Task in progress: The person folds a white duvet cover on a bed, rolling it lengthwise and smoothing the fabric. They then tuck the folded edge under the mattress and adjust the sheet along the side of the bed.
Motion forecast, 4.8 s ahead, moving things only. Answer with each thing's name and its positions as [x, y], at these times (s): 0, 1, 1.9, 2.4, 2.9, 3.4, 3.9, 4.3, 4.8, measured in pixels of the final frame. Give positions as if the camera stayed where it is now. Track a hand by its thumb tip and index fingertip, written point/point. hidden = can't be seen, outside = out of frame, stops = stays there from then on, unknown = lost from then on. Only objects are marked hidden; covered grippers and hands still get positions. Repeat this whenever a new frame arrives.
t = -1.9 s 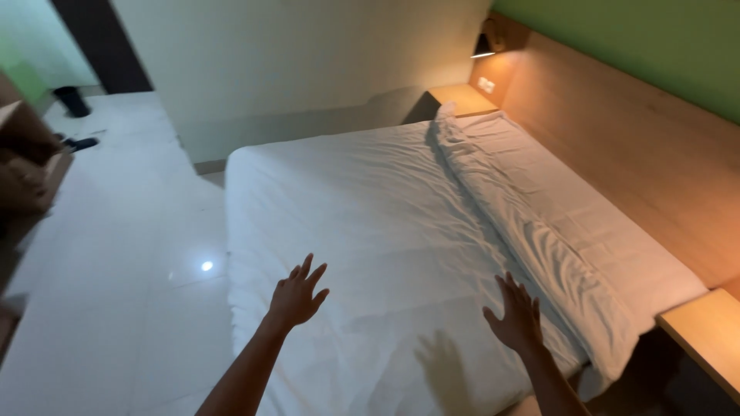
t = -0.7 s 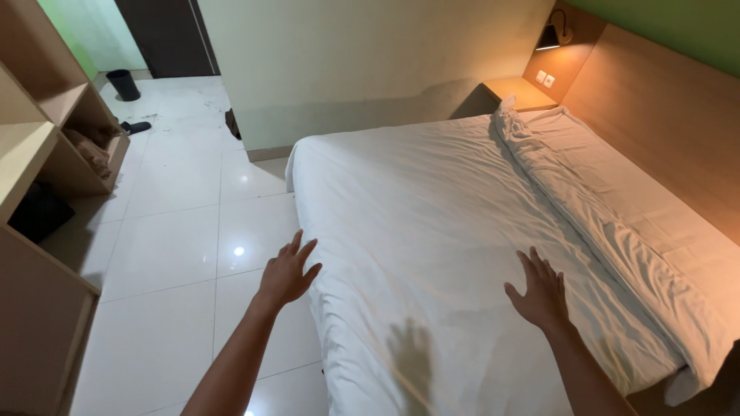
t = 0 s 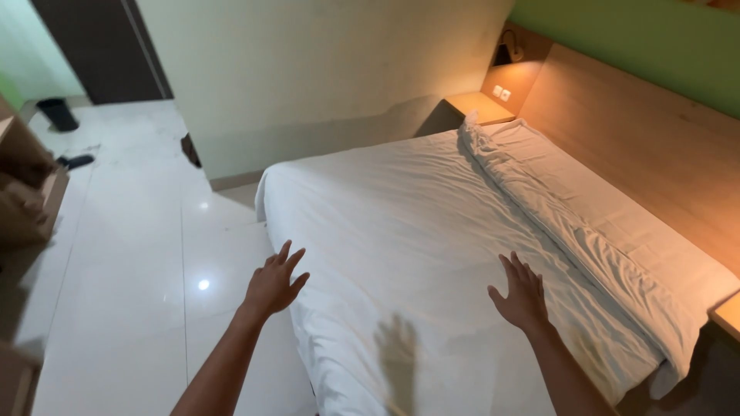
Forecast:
left hand: [306, 276]/[301, 250] [210, 191]/[209, 173] [216, 115]/[215, 103] [201, 81]/[203, 71] [210, 51]/[213, 43] [237, 37]/[240, 32] [253, 30]/[259, 25] [261, 26]/[268, 21] [283, 21]/[292, 16]
right hand: [490, 287]/[504, 255] [364, 211]/[377, 186] [338, 133]/[348, 115] [317, 105]/[327, 89] [312, 77]/[322, 61] [321, 60]/[331, 45] [322, 54]/[333, 41] [318, 52]/[330, 41] [338, 47]/[350, 38]

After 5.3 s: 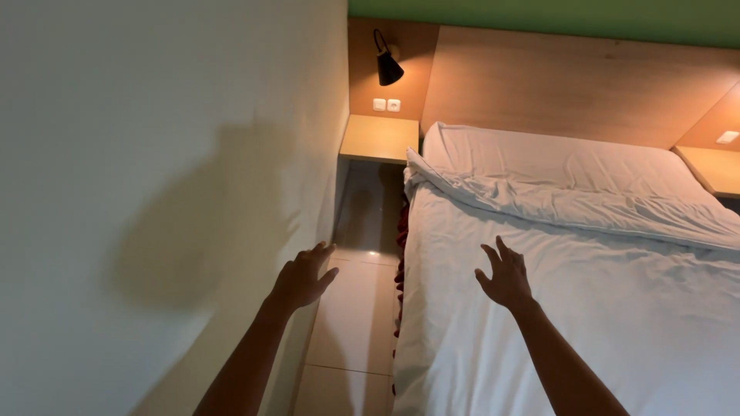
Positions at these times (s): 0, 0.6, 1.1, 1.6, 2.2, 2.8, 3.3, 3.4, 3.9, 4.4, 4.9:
white duvet cover: [572, 303] [572, 303] [572, 303] [572, 303] [572, 303] [572, 303] [500, 170] [500, 171] [500, 171] [500, 176] [508, 177]
left hand: [334, 272]/[330, 246] [364, 197]/[363, 180] [375, 152]/[376, 139] [394, 135]/[394, 125] [405, 139]/[405, 133] [414, 152]/[417, 144] [417, 157]/[428, 150] [417, 160]/[427, 153] [414, 165]/[421, 160] [405, 182]/[407, 178] [423, 184]/[421, 178]
right hand: [478, 273]/[484, 246] [483, 218]/[490, 197] [469, 186]/[479, 169] [477, 162]/[486, 149] [475, 160]/[482, 149] [454, 167]/[460, 159] [444, 179]/[454, 167] [444, 180]/[454, 167] [451, 179]/[451, 167] [450, 183]/[444, 174] [457, 186]/[463, 169]

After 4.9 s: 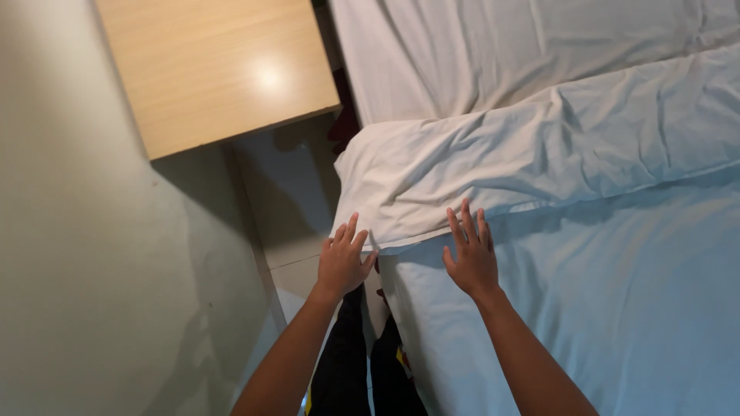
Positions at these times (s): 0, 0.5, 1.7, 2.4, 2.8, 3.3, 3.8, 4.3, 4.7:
white duvet cover: [561, 237] [617, 230] [625, 208] [635, 203] [621, 198] [629, 188] [631, 184] [626, 177] [605, 184]
left hand: [374, 256]/[363, 235] [439, 210]/[441, 179] [497, 138]/[511, 114] [496, 139]/[512, 114] [491, 130]/[506, 105] [493, 107]/[509, 90] [545, 57]/[578, 44] [514, 62]/[546, 66] [496, 62]/[530, 67]
right hand: [445, 249]/[448, 209] [501, 238]/[524, 202] [556, 180]/[573, 154] [559, 181]/[575, 157] [556, 174]/[570, 147] [554, 163]/[569, 138] [552, 172]/[574, 151] [559, 156]/[584, 136] [521, 182]/[533, 147]

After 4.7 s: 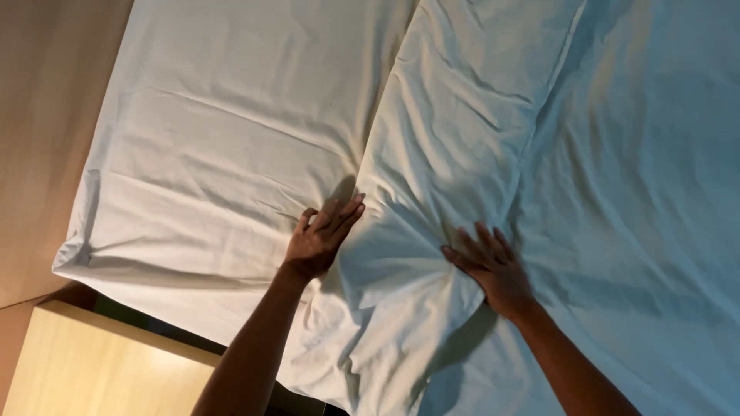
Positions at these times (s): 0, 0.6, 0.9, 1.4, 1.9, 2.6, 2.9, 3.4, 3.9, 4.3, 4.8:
white duvet cover: [532, 214] [522, 218] [515, 222] [505, 221] [478, 232] [505, 246] [492, 262] [480, 288] [504, 302] [492, 335] [454, 318]
left hand: [333, 233]/[358, 206] [330, 253]/[353, 234] [324, 272]/[352, 247] [317, 251]/[355, 247] [321, 258]/[359, 253] [320, 260]/[354, 244] [314, 311]/[300, 294] outside/[391, 399] outside [349, 405]/[311, 404] [315, 401]/[311, 393]
right hand: [473, 272]/[445, 251] [463, 290]/[442, 258] [447, 312]/[422, 275] [444, 295]/[421, 269] [436, 307]/[425, 277] [458, 317]/[448, 279] [453, 332]/[429, 316] [437, 368]/[397, 350] [482, 387]/[442, 366] [420, 376]/[397, 351] [335, 353]/[329, 354]

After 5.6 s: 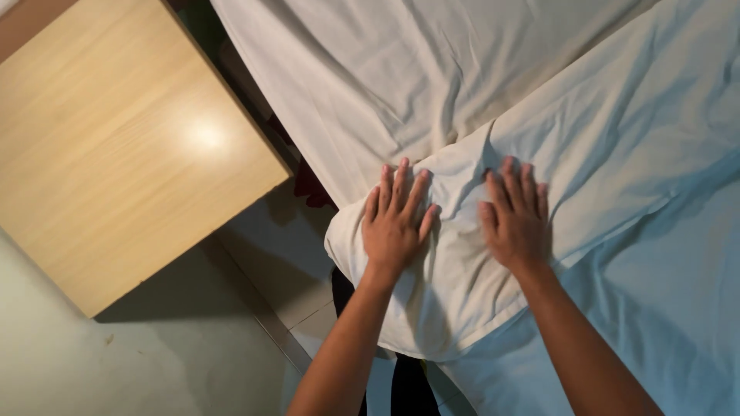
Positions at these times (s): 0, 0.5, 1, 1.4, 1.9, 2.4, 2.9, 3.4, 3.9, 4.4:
white duvet cover: [572, 231] [618, 221] [647, 230] [647, 233] [614, 242] [593, 260] [603, 257] [607, 257] [570, 272] [606, 259]
left hand: [434, 207]/[424, 170] [433, 203]/[428, 168] [425, 205]/[421, 169] [426, 205]/[423, 167] [429, 210]/[425, 172] [432, 212]/[429, 175] [433, 213]/[429, 177] [436, 205]/[425, 169] [406, 202]/[398, 180] [401, 178]/[397, 155]
right hand: [480, 205]/[486, 173] [450, 232]/[455, 196] [549, 201]/[567, 170] [458, 240]/[473, 201] [456, 244]/[467, 208] [460, 240]/[469, 205] [460, 242]/[471, 207] [465, 238]/[475, 202] [456, 222]/[467, 190] [449, 203]/[459, 170]

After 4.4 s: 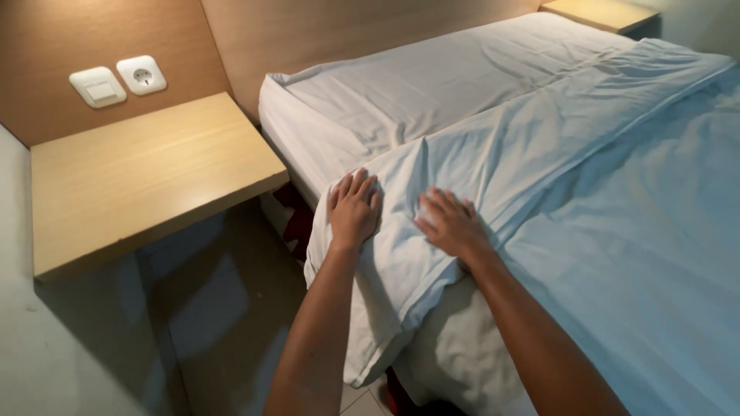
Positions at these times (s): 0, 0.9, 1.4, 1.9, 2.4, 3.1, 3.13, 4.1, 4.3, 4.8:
white duvet cover: [561, 237] [605, 292] [592, 285] [561, 279] [552, 274] [546, 274] [546, 275] [557, 275] [557, 273] [570, 283]
left hand: [377, 195]/[373, 178] [424, 337]/[416, 292] [419, 339]/[413, 300] [361, 325]/[362, 292] [390, 357]/[381, 319] [395, 376]/[379, 334] [397, 376]/[378, 333] [388, 341]/[395, 302] stops
right hand: [419, 218]/[422, 194] [451, 331]/[448, 269] [433, 313]/[404, 271] [408, 328]/[383, 274] [418, 329]/[384, 276] [411, 332]/[386, 283] [411, 331]/[386, 283] [443, 301]/[409, 258] [442, 300]/[412, 258] [448, 296]/[412, 268]

